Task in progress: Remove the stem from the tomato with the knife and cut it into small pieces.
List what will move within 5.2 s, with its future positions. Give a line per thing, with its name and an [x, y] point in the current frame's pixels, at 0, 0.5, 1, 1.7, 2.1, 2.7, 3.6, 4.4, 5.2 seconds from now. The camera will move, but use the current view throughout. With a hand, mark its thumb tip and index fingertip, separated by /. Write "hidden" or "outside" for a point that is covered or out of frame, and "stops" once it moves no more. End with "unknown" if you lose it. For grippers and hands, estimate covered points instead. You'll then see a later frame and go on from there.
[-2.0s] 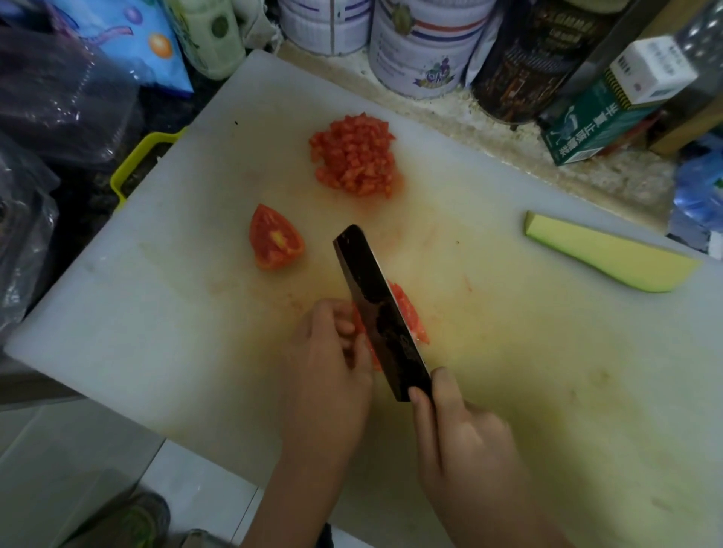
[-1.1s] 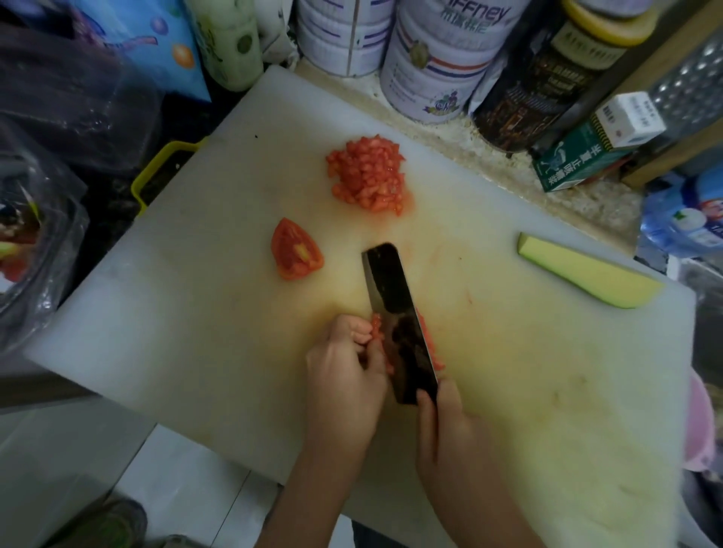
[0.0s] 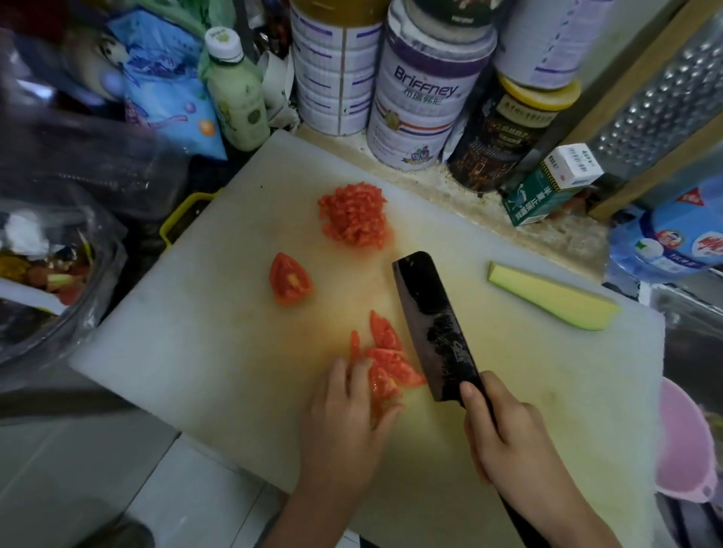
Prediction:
black cleaver knife: [437, 330] [446, 345] [439, 352] [436, 345] [446, 318] [448, 316] [417, 347] [411, 366] [420, 363]
bunch of cut tomato pieces: [384, 362] [383, 361] [386, 347] [379, 342] [381, 339] [392, 340] [385, 362] stops
left hand: [405, 407]/[373, 371] [379, 412]/[372, 391] [399, 374]/[378, 372] [383, 357]/[361, 335] [409, 333]/[352, 336] [406, 356]/[378, 320] [389, 378]/[374, 341] [388, 379]/[383, 355] [388, 377]/[386, 360]
right hand: [461, 389]/[464, 405] [486, 397]/[486, 406] [469, 405]/[473, 418] [482, 395]/[465, 401] [475, 364]/[481, 378] [480, 361]/[491, 375] [444, 398]/[450, 402] [442, 422]/[452, 433] [447, 426]/[449, 430]

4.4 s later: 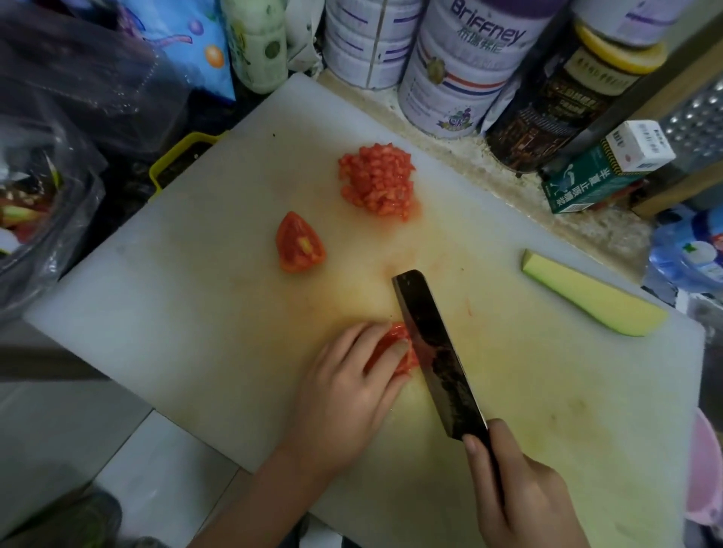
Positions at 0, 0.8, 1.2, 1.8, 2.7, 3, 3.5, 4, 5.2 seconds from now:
black cleaver knife: [437, 357] [449, 354] [436, 353] [410, 300] [444, 323] [435, 331] [413, 341] [404, 318] [406, 338]
bunch of cut tomato pieces: [398, 349] [395, 348] [395, 350] [394, 347] [400, 347] [398, 351] [392, 359] stops
left hand: [404, 369]/[399, 341] [404, 368]/[402, 347] [400, 370]/[400, 344] [400, 367]/[397, 341] [400, 366]/[396, 331] [391, 362]/[391, 335] [388, 359]/[385, 338] [386, 360]/[385, 340] [372, 368]/[374, 346]
right hand: [475, 428]/[479, 440] [481, 434]/[478, 437] [476, 413]/[477, 429] [424, 369]/[438, 372] [484, 409]/[485, 407] [470, 412]/[475, 423] [451, 396]/[448, 414] [425, 385]/[425, 397] [432, 406]/[441, 418]

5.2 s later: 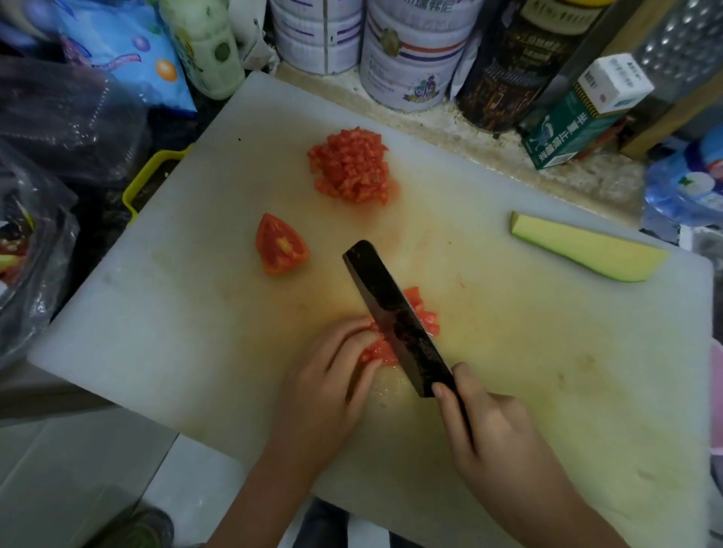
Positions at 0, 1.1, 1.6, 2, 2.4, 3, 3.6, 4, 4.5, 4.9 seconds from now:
black cleaver knife: [398, 321] [386, 297] [423, 291] [386, 299] [392, 298] [385, 301] [392, 311] [392, 316] [371, 317] [385, 312]
bunch of cut tomato pieces: [385, 345] [384, 343] [389, 340] [384, 342] [385, 343] [384, 345] [378, 346] [376, 347] [403, 327] [376, 347]
left hand: [372, 356]/[371, 334] [373, 351]/[375, 336] [371, 354]/[372, 335] [370, 355]/[370, 333] [372, 356]/[369, 334] [380, 361]/[367, 329] [366, 352]/[362, 339] [363, 351]/[359, 344] stops
right hand: [431, 384]/[442, 395] [414, 357]/[419, 351] [450, 360]/[459, 369] [416, 353]/[418, 346] [418, 355]/[421, 343] [421, 362]/[419, 357] [430, 376]/[441, 385] [428, 384]/[440, 399] [399, 384]/[411, 388] [407, 377]/[412, 380]

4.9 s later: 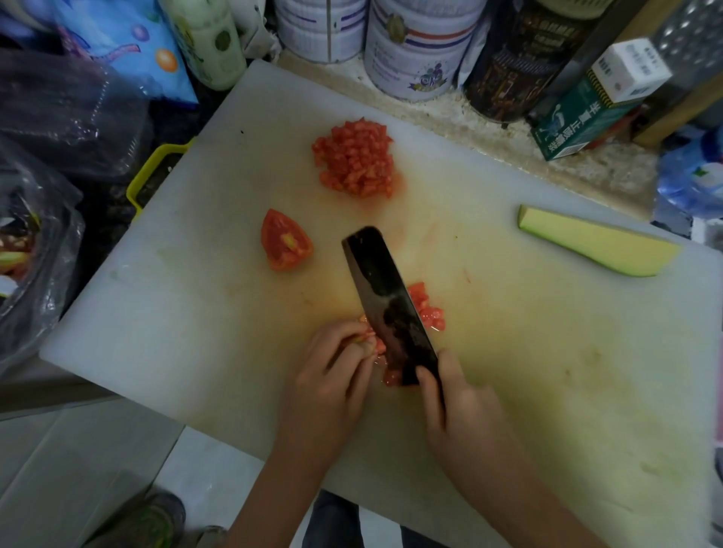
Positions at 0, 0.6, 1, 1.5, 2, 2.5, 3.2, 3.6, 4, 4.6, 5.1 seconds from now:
black cleaver knife: [390, 307] [410, 291] [391, 318] [380, 323] [380, 322] [359, 276] [381, 310] [376, 327] [366, 323] [374, 336] [364, 340]
bunch of cut tomato pieces: [381, 342] [388, 348] [372, 342] [409, 321] [409, 317] [410, 312] [362, 349] [409, 320] [399, 322] [405, 321] [390, 325]
left hand: [367, 348]/[365, 342] [371, 351]/[367, 333] [361, 351]/[361, 341] [362, 351]/[361, 350] [364, 352]/[362, 350] [365, 348]/[362, 350] [363, 352]/[359, 339] [353, 349]/[354, 341] [354, 351]/[353, 351] [346, 357]/[347, 344] [343, 351]/[349, 350]
right hand: [412, 372]/[417, 375] [444, 365]/[454, 376] [424, 397]/[434, 402] [414, 390]/[429, 403] [408, 393]/[421, 401] [384, 338]/[393, 346] [416, 396]/[426, 406] [413, 390]/[422, 405] [393, 390]/[410, 391] [400, 410]/[415, 400] [385, 411]/[406, 413]

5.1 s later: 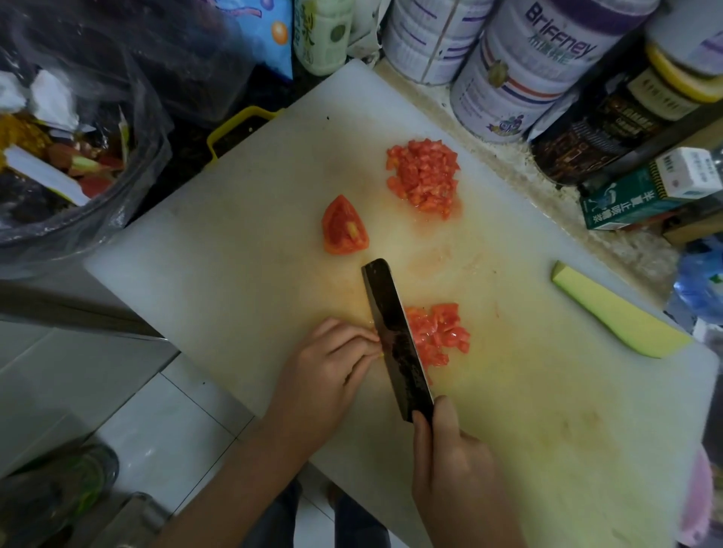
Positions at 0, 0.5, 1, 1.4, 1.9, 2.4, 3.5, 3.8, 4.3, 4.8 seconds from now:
black cleaver knife: [398, 341] [416, 326] [395, 346] [483, 341] [499, 384] [493, 368] [531, 260] [494, 204] [518, 182] [474, 271]
bunch of cut tomato pieces: [435, 333] [454, 331] [438, 333] [412, 337] [412, 337] [441, 325] [480, 201] [455, 163] [439, 186] [421, 193]
left hand: [374, 347]/[376, 347] [366, 344]/[365, 334] [368, 342]/[363, 343] [364, 339]/[369, 331] [361, 308]/[370, 291] [458, 314]/[431, 286] [528, 189]/[499, 159] [483, 145]/[468, 124] [459, 133]/[444, 122] [378, 169]/[379, 148]
right hand: [406, 412]/[420, 421] [425, 409]/[432, 394] [406, 416]/[414, 425] [489, 415]/[494, 439] [502, 459]/[503, 484] [490, 422]/[479, 420] [529, 273]/[516, 302] [497, 212]/[480, 240] [537, 219]/[530, 251] [513, 313]/[505, 332]

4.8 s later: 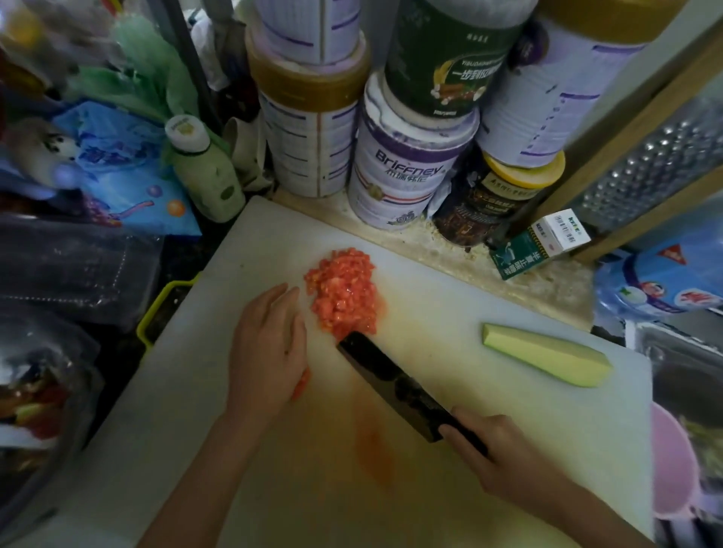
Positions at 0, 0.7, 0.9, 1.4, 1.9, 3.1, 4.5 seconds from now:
black cleaver knife: [401, 390] [384, 372] [378, 338] [400, 383] [394, 333] [413, 419] [374, 430]
bunch of cut tomato pieces: [345, 305] [345, 305] [354, 291] [356, 318] [345, 316] [345, 300] [345, 300]
tomato wedge: [302, 383] [302, 383] [302, 383] [302, 383] [286, 378] [363, 441] [359, 448]
left hand: [295, 316]/[292, 291] [296, 475]/[274, 436] [298, 492]/[272, 450] [307, 438]/[263, 407] [320, 391]/[252, 339] [387, 464]/[344, 407] [384, 467]/[350, 414]
right hand: [441, 426]/[439, 446] [431, 373]/[441, 379] [421, 346]/[433, 354] [447, 386]/[457, 394] [448, 368]/[450, 367] [457, 465]/[465, 481] [409, 484]/[424, 489]

